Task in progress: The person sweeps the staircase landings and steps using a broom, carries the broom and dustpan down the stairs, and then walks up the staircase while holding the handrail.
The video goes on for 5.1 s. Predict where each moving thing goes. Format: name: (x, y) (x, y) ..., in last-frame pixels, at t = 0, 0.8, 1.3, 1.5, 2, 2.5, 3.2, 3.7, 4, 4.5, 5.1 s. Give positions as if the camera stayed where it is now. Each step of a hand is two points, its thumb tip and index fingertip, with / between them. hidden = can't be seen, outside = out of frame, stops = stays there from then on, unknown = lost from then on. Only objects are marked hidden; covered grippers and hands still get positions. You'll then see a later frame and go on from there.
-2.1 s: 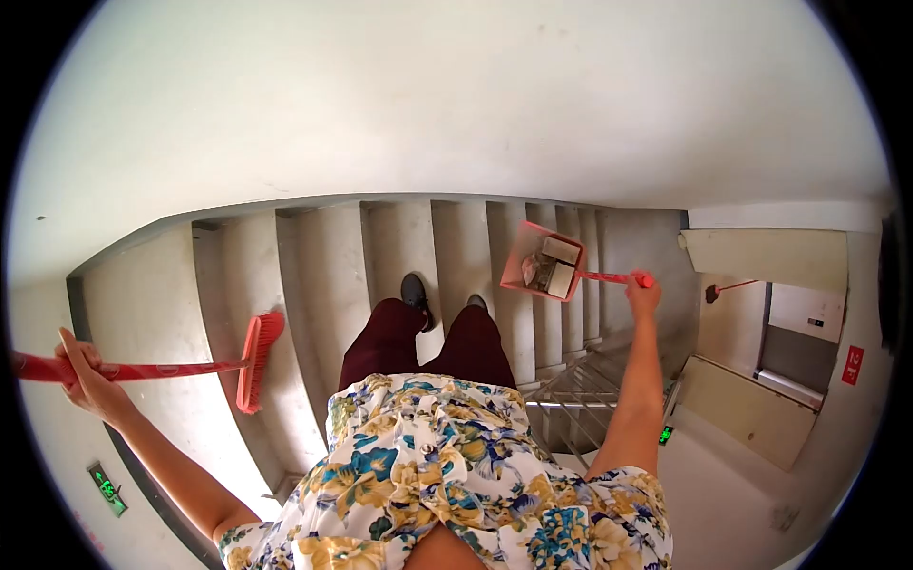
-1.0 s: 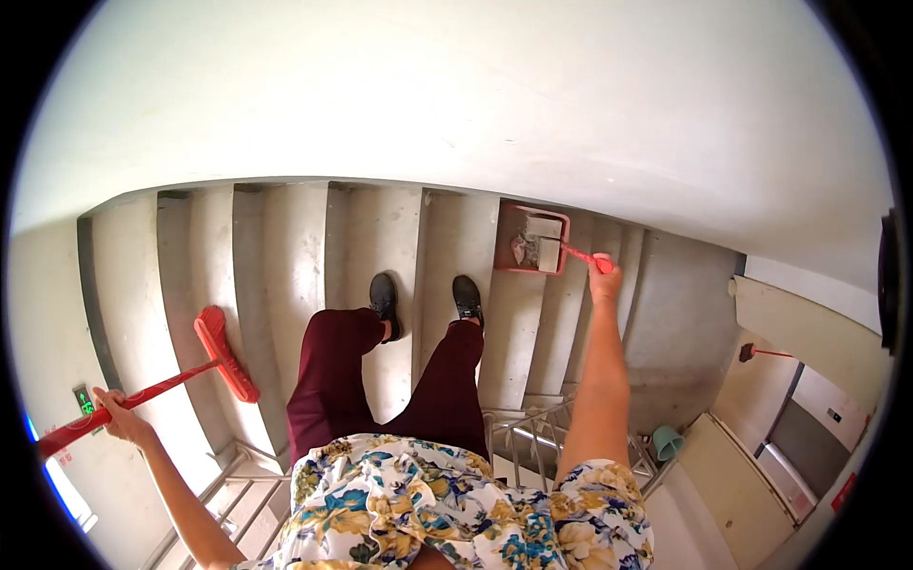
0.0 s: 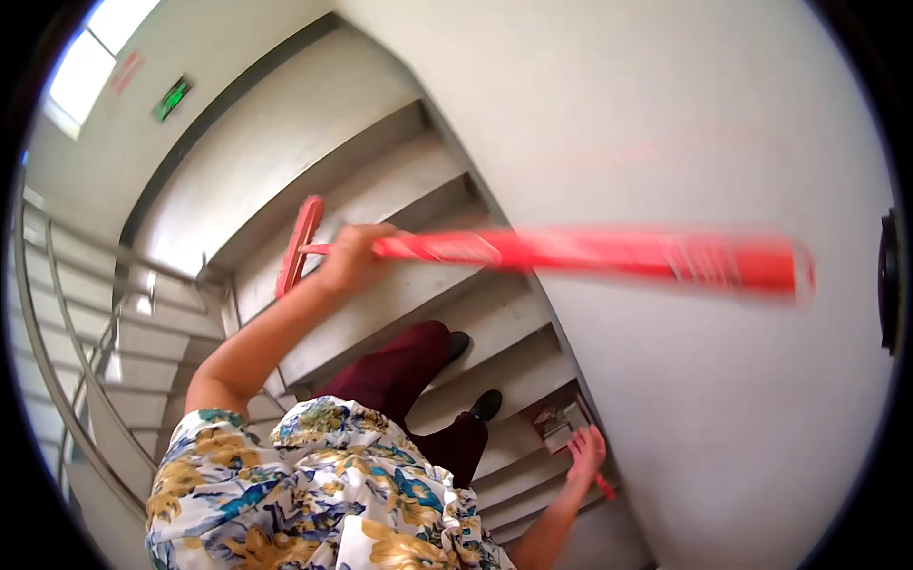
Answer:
red long-handled broom: (388, 248) (314, 245) (319, 204) (324, 223) (302, 234) (447, 269) (488, 273) (508, 350) (490, 301) (500, 371) (341, 338)
left hand: (394, 253)/(400, 246) (401, 249)/(387, 254) (390, 205)/(386, 207) (399, 235)/(400, 231) (384, 236)/(374, 238) (521, 318)/(513, 314) (548, 330)/(531, 325) (539, 408)/(537, 403) (518, 355)/(518, 351) (544, 449)/(528, 433) (427, 348)/(411, 350)
right hand: (588, 436)/(592, 430) (603, 284)/(598, 306) (571, 195)/(573, 215) (598, 244)/(593, 274) (559, 242)/(565, 270) (696, 433)/(677, 448) (635, 513)/(621, 526) outside (614, 540)/(601, 547) outside (613, 387)/(608, 410)

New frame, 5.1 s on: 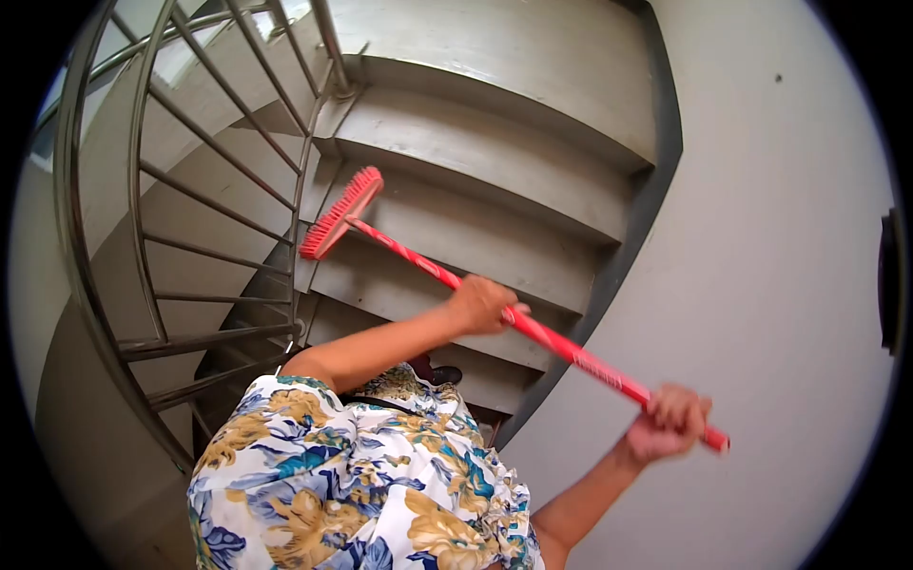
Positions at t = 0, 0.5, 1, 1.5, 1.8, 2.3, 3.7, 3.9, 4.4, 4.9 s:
red long-handled broom: (447, 278) (469, 267) (520, 313) (563, 289) (565, 293) (567, 330) (471, 344) (429, 300) (474, 323) (437, 284)
left hand: (520, 314)/(503, 311) (521, 304)/(518, 299) (577, 365)/(555, 362) (596, 349)/(581, 341) (592, 356)/(581, 349) (583, 394)/(575, 385) (521, 395)/(513, 387) (482, 336)/(462, 334) (518, 368)/(499, 363) (480, 325)/(464, 321)
right hand: (695, 404)/(682, 424) (681, 382)/(669, 406) (709, 509)/(684, 527) (693, 489)/(675, 506) (687, 517)/(668, 529) (669, 540)/(651, 556) (688, 480)/(675, 499) (614, 415)/(608, 429) (644, 467)/(633, 482) (583, 393)/(580, 407)

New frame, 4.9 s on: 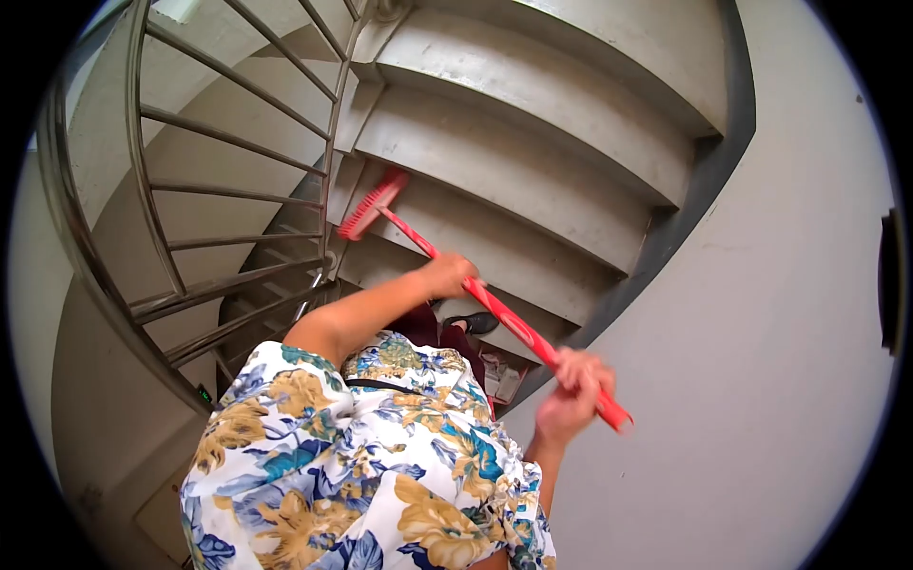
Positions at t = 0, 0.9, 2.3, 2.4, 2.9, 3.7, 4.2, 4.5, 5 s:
red long-handled broom: (427, 248) (519, 265) (587, 193) (590, 197) (581, 228) (572, 281) (549, 246) (558, 298) (481, 302)
left hand: (482, 287)/(465, 284) (574, 314)/(558, 310) (608, 268)/(611, 258) (609, 271)/(611, 261) (612, 289)/(607, 284) (596, 347)/(597, 339) (577, 303)/(578, 296) (595, 362)/(587, 354) (528, 356)/(516, 348)
right hand: (592, 367)/(588, 383) (704, 417)/(691, 439) (745, 401)/(732, 420) (745, 397)/(730, 418) (727, 430)/(712, 450) (685, 525)/(661, 536) (674, 464)/(658, 476) (693, 529)/(671, 540) (676, 483)/(660, 495)

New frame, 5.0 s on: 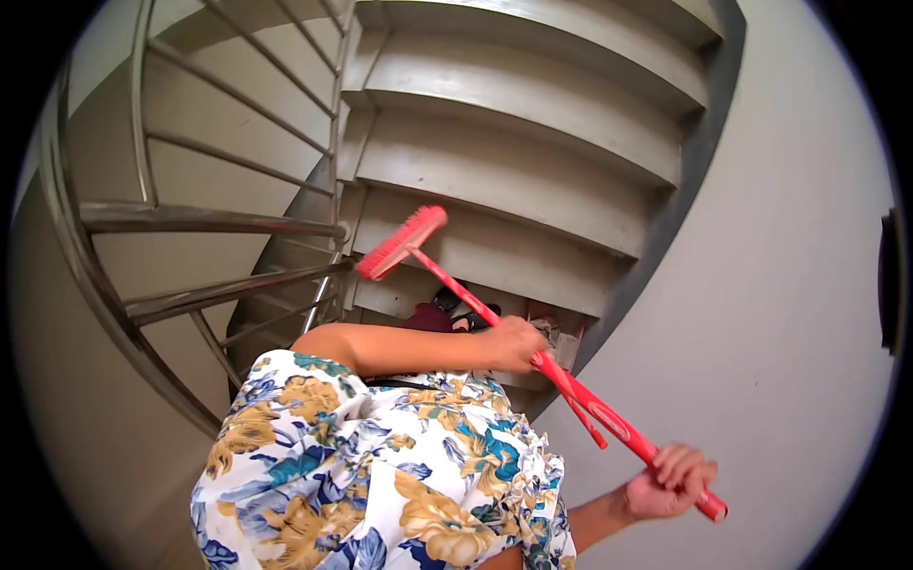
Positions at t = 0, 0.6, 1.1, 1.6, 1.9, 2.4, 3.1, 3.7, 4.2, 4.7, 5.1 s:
red long-handled broom: (485, 313) (503, 305) (476, 281) (536, 274) (560, 271) (543, 257) (536, 249) (547, 263) (553, 312) (512, 289) (405, 211)
left hand: (540, 361)/(528, 355) (542, 350)/(542, 345) (534, 312)/(513, 312) (578, 315)/(579, 314) (597, 326)/(601, 319) (574, 305)/(575, 299) (562, 301)/(567, 294) (577, 318)/(581, 312) (582, 367)/(590, 362) (559, 323)/(562, 320) (415, 155)/(401, 180)
right hand: (696, 469)/(681, 484) (678, 441)/(666, 458) (682, 384)/(675, 401) (709, 426)/(691, 448) (732, 469)/(711, 488) (690, 428)/(675, 449) (678, 433)/(662, 451) (687, 470)/(671, 486) (693, 507)/(673, 522) (718, 471)/(729, 433) (664, 395)/(661, 393)

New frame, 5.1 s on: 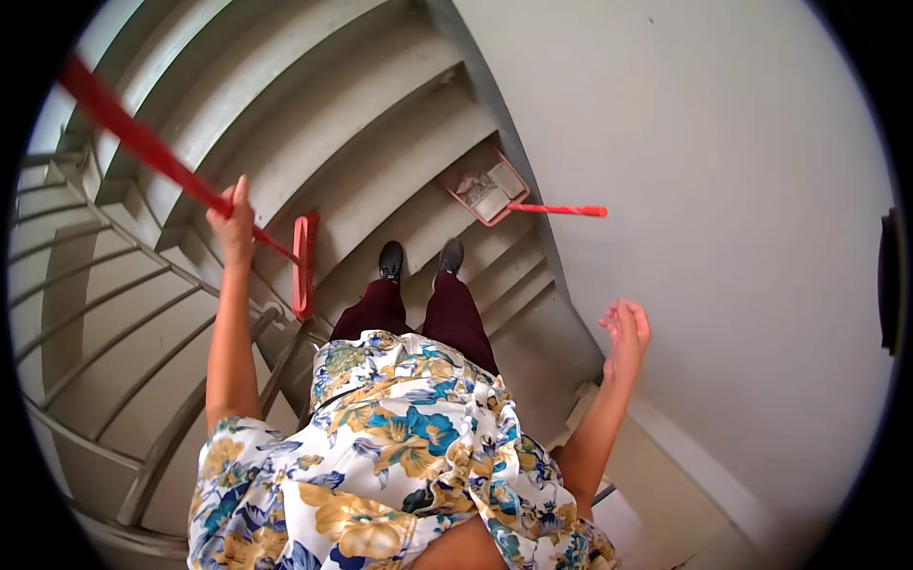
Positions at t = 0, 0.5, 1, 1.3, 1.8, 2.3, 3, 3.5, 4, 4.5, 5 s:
red long-handled broom: (258, 235) (276, 194) (308, 173) (289, 205) (334, 221) (340, 256) (317, 254) (320, 266) (359, 287) (355, 226) (306, 236)
red long-handled dustpan: (486, 188) (486, 188) (518, 182) (500, 206) (513, 287) (515, 298) (489, 300) (500, 284) (540, 307) (556, 317) (546, 280)
left hand: (243, 178)/(241, 209) (253, 133)/(247, 169) (289, 104)/(283, 142) (279, 137)/(276, 171) (353, 216)/(338, 233) (352, 262)/(335, 273) (333, 257)/(312, 265) (333, 272)/(315, 274) (360, 296)/(343, 290) (344, 229)/(339, 222) (296, 233)/(294, 226)
right hand: (627, 303)/(623, 301) (632, 234)/(641, 234) (619, 190)/(617, 203) (615, 239)/(611, 246) (597, 340)/(594, 341) (599, 376)/(597, 378) (580, 372)/(576, 375) (595, 333)/(588, 338) (629, 364)/(625, 366) (622, 369)/(623, 370) (614, 313)/(616, 314)

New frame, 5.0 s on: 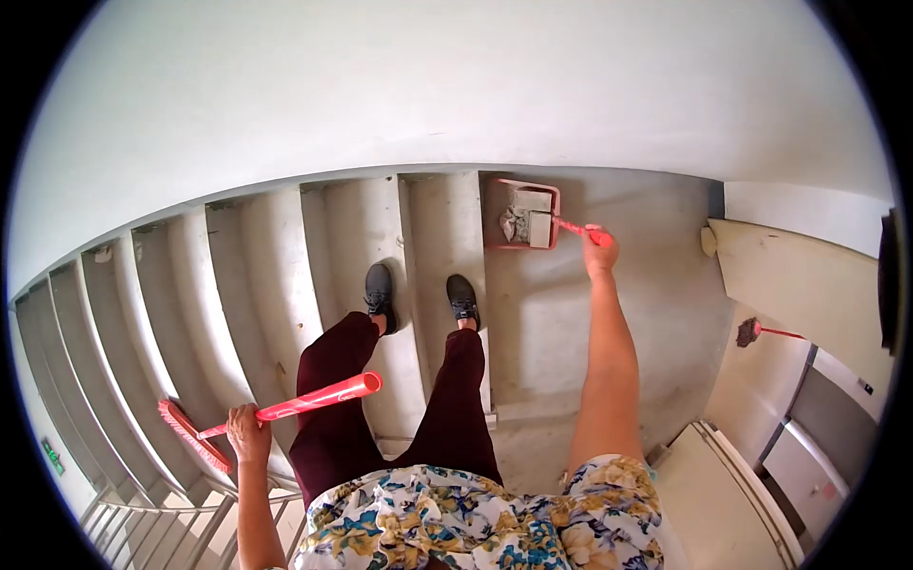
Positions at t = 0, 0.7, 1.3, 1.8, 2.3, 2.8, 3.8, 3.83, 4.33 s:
red long-handled broom: (268, 413) (219, 442) (223, 480) (249, 498) (209, 471) (222, 423) (213, 410) (212, 404) (238, 422)
red long-handled dustpan: (524, 215) (544, 238) stops
left hand: (261, 417)/(256, 416) (260, 434)/(253, 431) (271, 432)/(266, 441) (266, 442)/(263, 452) (212, 404)/(210, 406) (273, 408)/(262, 414) (286, 370)/(277, 374) (283, 358)/(274, 364) (314, 364)/(307, 372)
right hand: (584, 229)/(588, 227) (599, 238)/(602, 235) (291, 525)/(307, 498) (162, 484)/(212, 491) (109, 412)/(127, 419) unknown

